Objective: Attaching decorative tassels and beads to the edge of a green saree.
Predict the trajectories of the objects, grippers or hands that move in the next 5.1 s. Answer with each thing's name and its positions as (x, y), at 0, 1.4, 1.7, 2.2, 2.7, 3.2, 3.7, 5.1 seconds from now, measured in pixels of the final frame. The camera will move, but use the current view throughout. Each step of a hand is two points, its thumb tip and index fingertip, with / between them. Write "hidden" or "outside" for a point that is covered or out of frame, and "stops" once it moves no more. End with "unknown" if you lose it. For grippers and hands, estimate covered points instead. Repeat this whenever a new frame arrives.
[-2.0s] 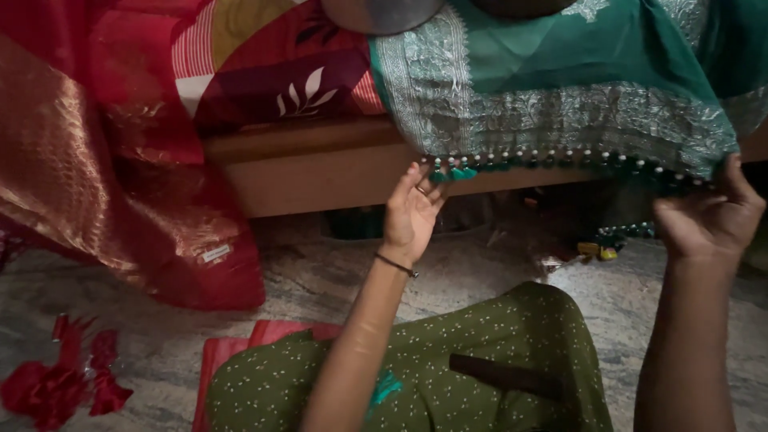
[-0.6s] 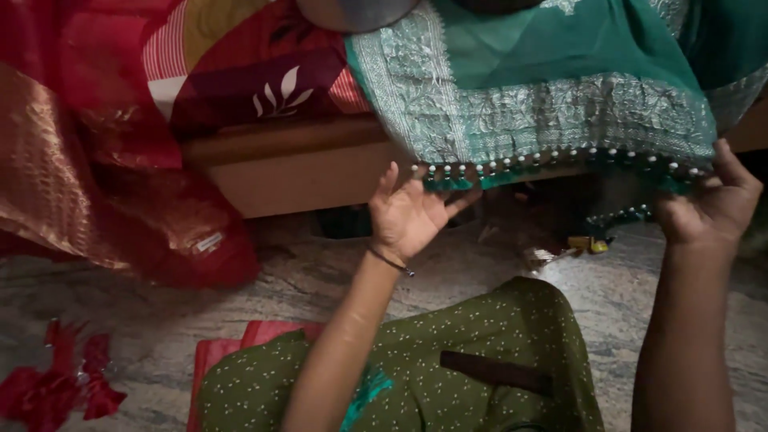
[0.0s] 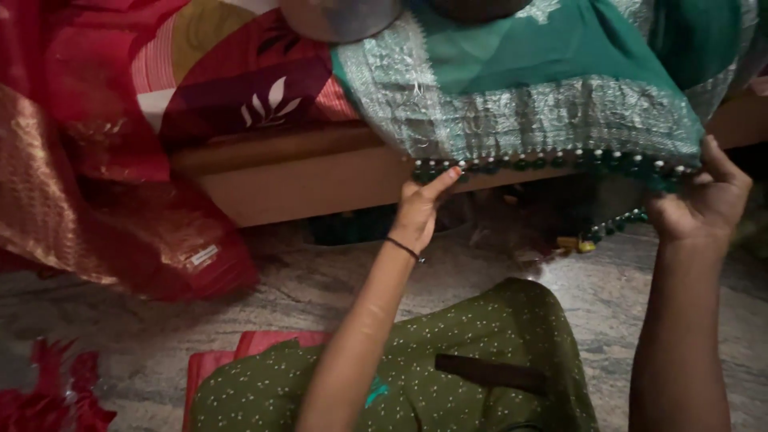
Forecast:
green saree with silver border: (540, 82) (561, 79) (555, 79) (546, 86) (552, 90) (553, 87) (526, 85) (527, 86)
left hand: (454, 174)/(454, 164) (427, 169)/(445, 151) (434, 130)/(468, 120) (436, 140)/(503, 133) (436, 148)/(499, 136) (417, 152)/(473, 139) (336, 169)/(356, 146) (395, 161)/(397, 150)
right hand: (711, 136)/(686, 117) outside/(742, 114) (752, 131)/(724, 120) (754, 117)/(718, 97) (750, 127)/(724, 105) (755, 125)/(716, 107) (530, 249)/(523, 246) (392, 431)/(383, 421)

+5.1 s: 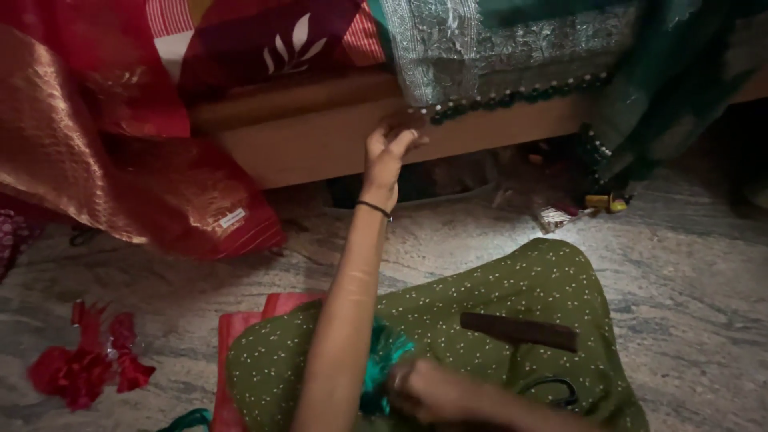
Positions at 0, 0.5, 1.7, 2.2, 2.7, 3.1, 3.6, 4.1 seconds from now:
green saree with silver border: (558, 42) (566, 36) (555, 56) (562, 48) (573, 32) (584, 21) (594, 17) (579, 41)
green silk thread bundle: (384, 360) (469, 218) hidden (438, 216) (463, 206) (454, 201) (442, 195) (468, 47)
left hand: (413, 129)/(414, 118) (424, 128)/(426, 126) (434, 159)/(435, 160) (436, 159)/(428, 157) (445, 164)/(453, 145) (435, 144)/(445, 139) (444, 142)/(455, 144) (446, 147)/(463, 150)
right hand: (411, 402)/(402, 392) (477, 238)/(470, 228) (449, 152)/(445, 144) (448, 146)/(446, 138) (456, 131)/(453, 127) (447, 115)/(445, 110) (465, 65)/(463, 63) outside

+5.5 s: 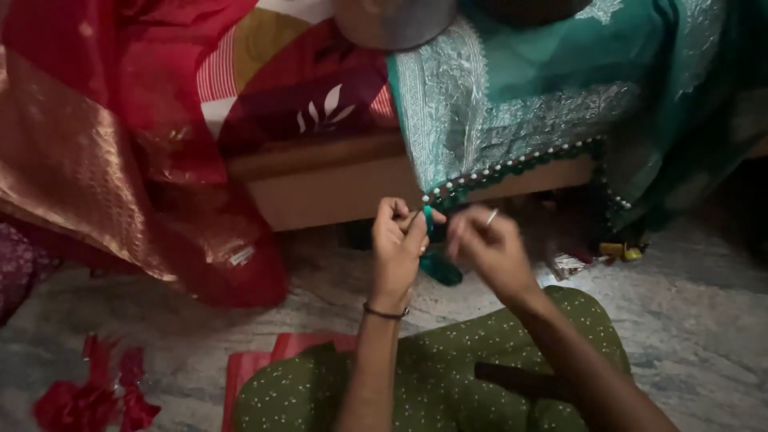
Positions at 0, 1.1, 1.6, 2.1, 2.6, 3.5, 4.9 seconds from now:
green saree with silver border: (564, 86) (565, 85) (576, 88) (567, 85) (566, 87) (580, 86) (589, 88)
green silk thread bundle: (434, 246) (433, 233) (451, 234) (452, 247) (429, 230) (434, 231) (427, 224)
dark comb: (518, 380) (518, 380) (518, 380) (518, 380) (518, 380) (518, 380) (468, 244)
left hand: (423, 212)/(408, 211) (428, 216)/(426, 214) (432, 203)/(448, 204) (423, 209)/(421, 202) (422, 212)/(434, 209) (434, 203)/(449, 203) (429, 196)/(442, 201)
right hand: (453, 234)/(447, 238) (436, 222)/(423, 222) (459, 231)/(435, 243) (479, 303)/(465, 304) (460, 228)/(447, 215) (447, 247)/(445, 233) (495, 255)/(484, 245)

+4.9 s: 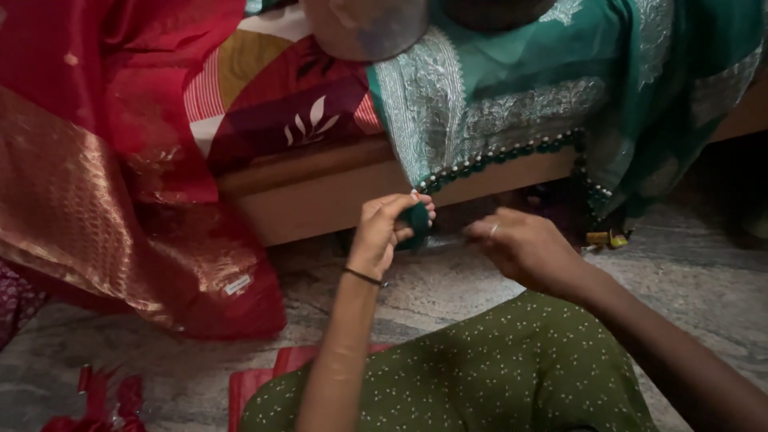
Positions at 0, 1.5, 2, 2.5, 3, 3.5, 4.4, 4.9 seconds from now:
green saree with silver border: (552, 84) (537, 85) (534, 86) (532, 83) (535, 79) (548, 74) (540, 68) (537, 85)
green silk thread bundle: (414, 224) (419, 216) (422, 215) (421, 259) (417, 219) (415, 211) (411, 213) (412, 240)
dark comb: (454, 238) (515, 408) stops
left hand: (413, 197)/(427, 201) (422, 227)/(422, 222) (398, 221)/(406, 213) (419, 218)/(423, 217) (420, 219)/(416, 212) (420, 218)/(422, 214) (416, 218)/(415, 215) (414, 215)/(412, 213)
right hand: (481, 249)/(470, 240) (464, 256)/(451, 247) (427, 224)/(416, 232) (431, 223)/(419, 211) (427, 200)/(413, 204) (478, 124)/(471, 116) (498, 114)/(498, 113) (481, 168)/(482, 160)

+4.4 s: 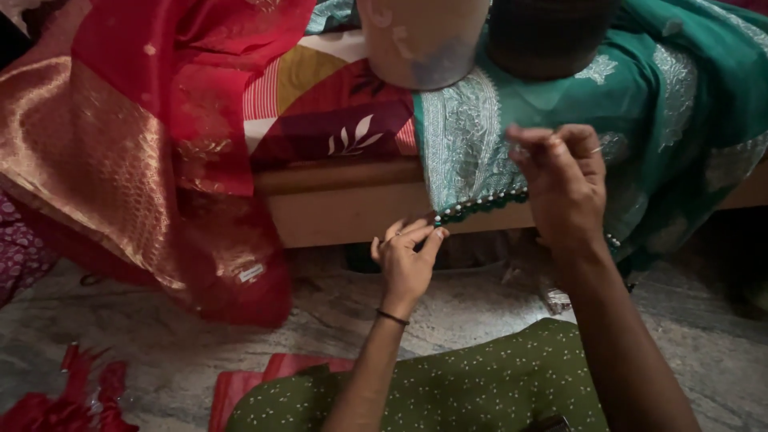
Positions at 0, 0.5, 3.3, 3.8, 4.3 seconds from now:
green saree with silver border: (582, 110) (577, 125) (577, 127) (570, 128) (562, 133)
green silk thread bundle: (438, 228) (435, 254) (433, 224) (431, 227) (432, 256)
right hand: (546, 146)/(547, 146) (516, 194)/(517, 187) (710, 423)/(690, 421) unknown

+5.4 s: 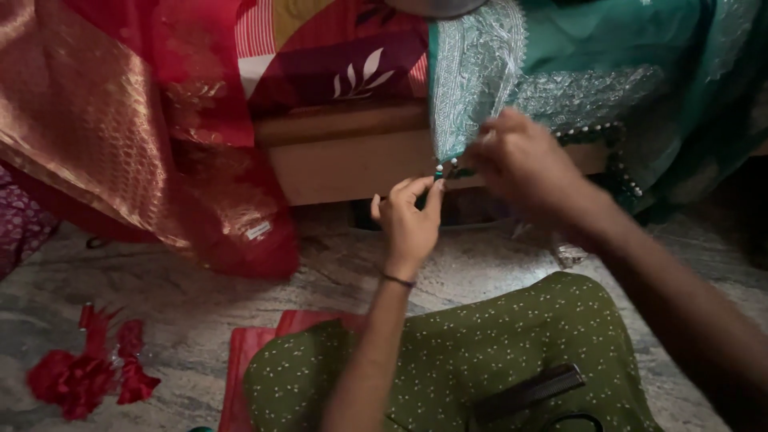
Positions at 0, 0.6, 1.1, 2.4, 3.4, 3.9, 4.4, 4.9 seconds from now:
green saree with silver border: (594, 66) (601, 65) (591, 66) (618, 75) (595, 64) (590, 69) (608, 66) (619, 65)
green silk thread bundle: (437, 186) (437, 185) (436, 184) hidden (447, 202) (452, 213) (453, 214) (462, 213)
left hand: (444, 184)/(439, 182) (440, 186)/(433, 182) (436, 186)/(440, 187) (443, 192)/(435, 192) (447, 186)/(443, 178) (455, 186)/(450, 192) (454, 191)/(446, 191) (462, 191)/(461, 175)
right hand: (470, 161)/(465, 163) (423, 171)/(417, 156) (471, 196)/(452, 183) (430, 181)/(425, 176) (460, 190)/(450, 174) (473, 174)/(473, 178) (468, 181)/(462, 180) (476, 178)/(469, 183)

